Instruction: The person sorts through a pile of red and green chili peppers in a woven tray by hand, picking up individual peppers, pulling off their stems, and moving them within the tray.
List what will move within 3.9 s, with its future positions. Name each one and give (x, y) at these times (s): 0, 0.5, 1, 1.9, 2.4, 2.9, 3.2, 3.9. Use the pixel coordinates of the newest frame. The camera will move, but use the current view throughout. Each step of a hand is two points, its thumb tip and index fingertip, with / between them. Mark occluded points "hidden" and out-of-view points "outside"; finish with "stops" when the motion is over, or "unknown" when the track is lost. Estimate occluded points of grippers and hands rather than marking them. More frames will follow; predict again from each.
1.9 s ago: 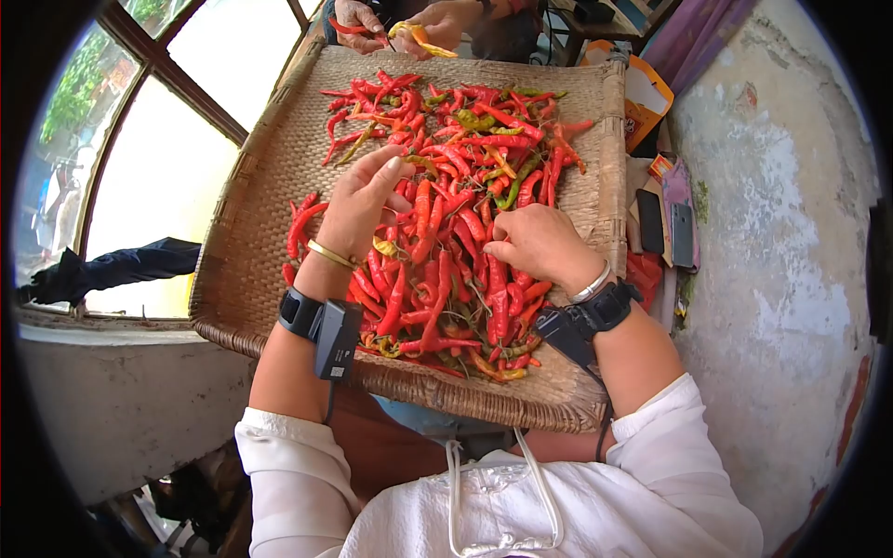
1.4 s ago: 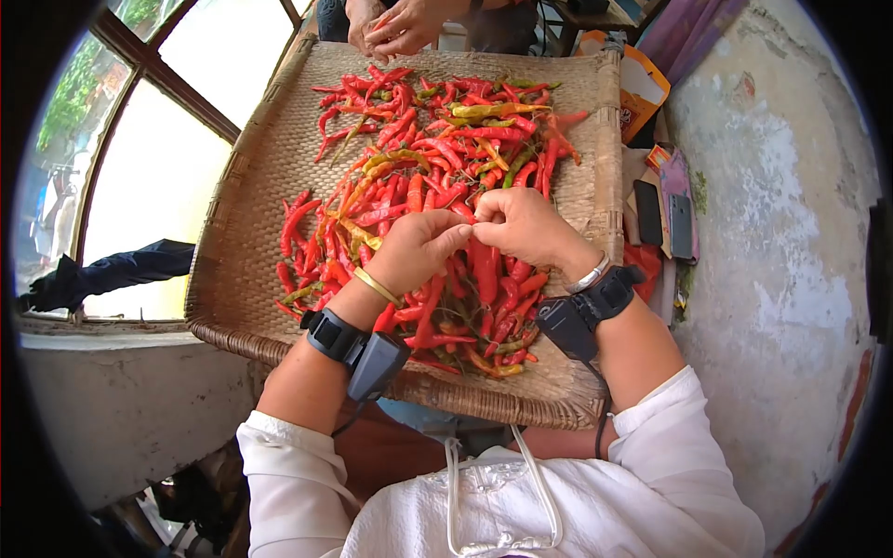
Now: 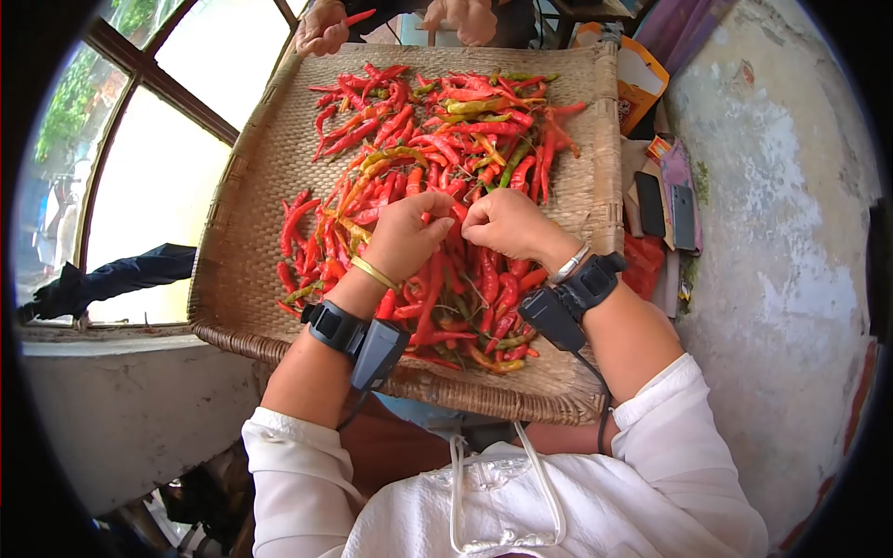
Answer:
slender red chili pepper: hidden hidden (451, 265) (375, 126) (382, 110) (382, 110) (382, 110) hidden
short red chili pepper: hidden hidden hidden hidden hidden (448, 226) (457, 195) hidden
left hand: (449, 222)/(450, 209) (450, 232)/(456, 216) (450, 239)/(455, 207) (385, 156)/(380, 140) (437, 233)/(434, 215) (442, 220)/(444, 210) (443, 209)/(436, 190) (370, 151)/(346, 132)
right hand: (470, 238)/(470, 233) (469, 263)/(472, 244) (457, 236)/(446, 232) (453, 238)/(456, 219) (453, 281)/(455, 266) (446, 228)/(443, 229) (446, 224)/(444, 228) (462, 202)/(464, 199)

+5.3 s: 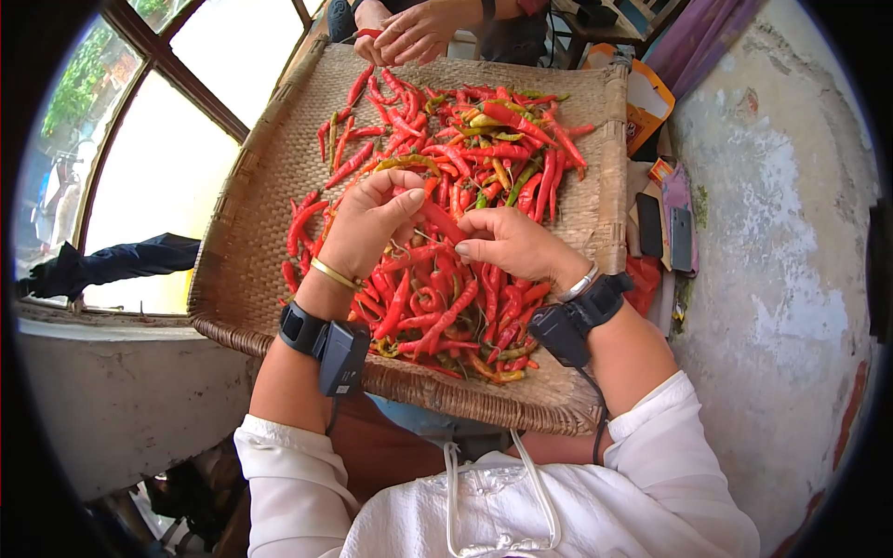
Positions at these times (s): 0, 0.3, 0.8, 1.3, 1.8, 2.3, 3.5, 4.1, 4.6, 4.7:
tapered red chili pepper: (441, 220) (421, 193) hidden hidden hidden hidden hidden hidden hidden hidden
long red chili pepper: hidden hidden hidden hidden hidden hidden (452, 253) (405, 174) (438, 199) (412, 145)
left hand: (420, 191)/(423, 187) (447, 209)/(453, 208) (441, 232)/(444, 218) (452, 248)/(453, 239) (381, 151)/(392, 152) (423, 262)/(431, 241) (464, 240)/(463, 248) (386, 160)/(398, 157) (426, 181)/(434, 190) (382, 146)/(391, 143)
right hand: (459, 248)/(458, 240) (457, 240)/(456, 237) (457, 266)/(466, 249) (466, 225)/(469, 224) (458, 235)/(462, 235) (469, 301)/(460, 280) (463, 266)/(465, 260) (466, 243)/(472, 238) (470, 228)/(474, 228) (471, 231)/(477, 229)

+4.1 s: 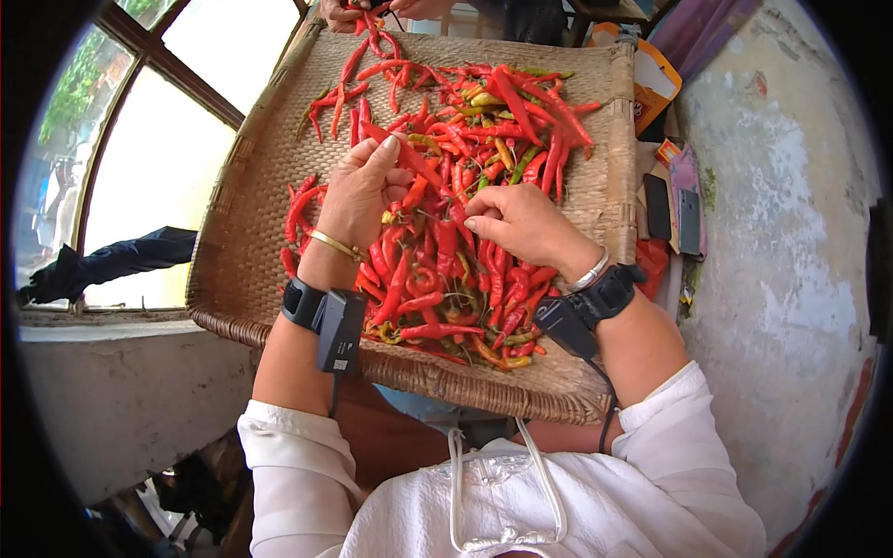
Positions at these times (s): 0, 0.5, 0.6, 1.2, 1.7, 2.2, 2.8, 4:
long red chili pepper: (403, 153) (439, 179) (410, 123) hidden hidden hidden hidden hidden
large red chili pepper: hidden hidden hidden (453, 263) (435, 225) (451, 253) stops
left hand: (383, 139)/(395, 137) (426, 161)/(434, 170) (377, 125)/(388, 122) (459, 245)/(452, 229) (409, 169)/(395, 170) (408, 154)/(413, 151) (442, 227)/(453, 208) (370, 129)/(386, 127)
right hand: (469, 225)/(475, 219) (473, 209)/(477, 209) (474, 211)/(480, 210) (474, 236)/(474, 233) (497, 248)/(498, 242) (467, 253)/(462, 239) (465, 222)/(457, 225) (480, 243)/(483, 227)

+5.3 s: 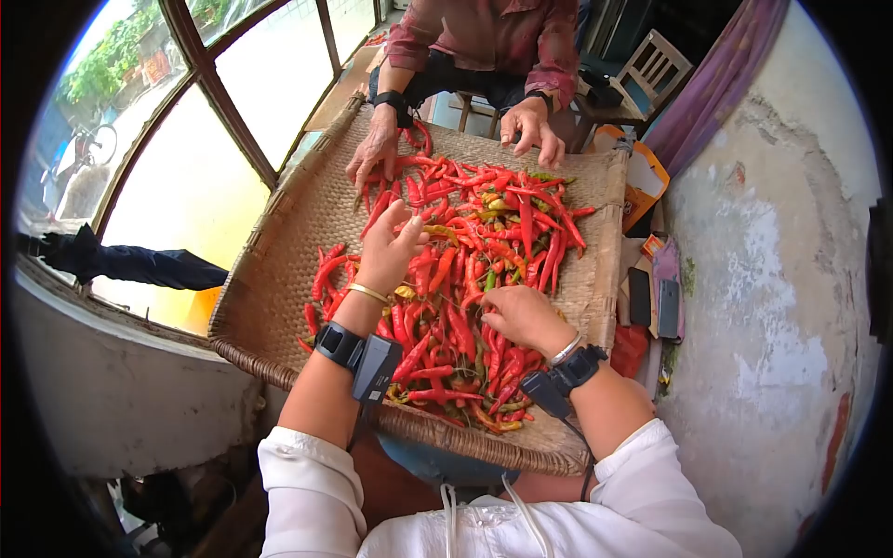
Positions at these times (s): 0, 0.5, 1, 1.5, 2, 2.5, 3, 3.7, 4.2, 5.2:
pointed orange-red chili pepper: hidden hidden (464, 289) (478, 290) (466, 289) (464, 296) (472, 297) (419, 216) (440, 208) (440, 208)
plump red chili pepper: hidden hidden hidden hidden hidden hidden hidden (482, 347) (492, 308) (441, 319)
left hand: (417, 215)/(416, 202) (434, 286)/(418, 266) (449, 297)/(444, 281) (477, 310)/(471, 304) (463, 299)/(456, 284) (461, 307)/(463, 306) (471, 297)/(477, 286) (425, 223)/(423, 215) (495, 317)/(487, 316) (415, 283)/(419, 277)
right hand: (486, 317)/(493, 307) (485, 321)/(491, 310) (478, 313)/(480, 301) (481, 292)/(477, 297) (478, 296)/(471, 290) (473, 308)/(464, 304) (486, 290)/(474, 284) (467, 325)/(461, 294) (494, 275)/(487, 263) (478, 294)/(474, 290)

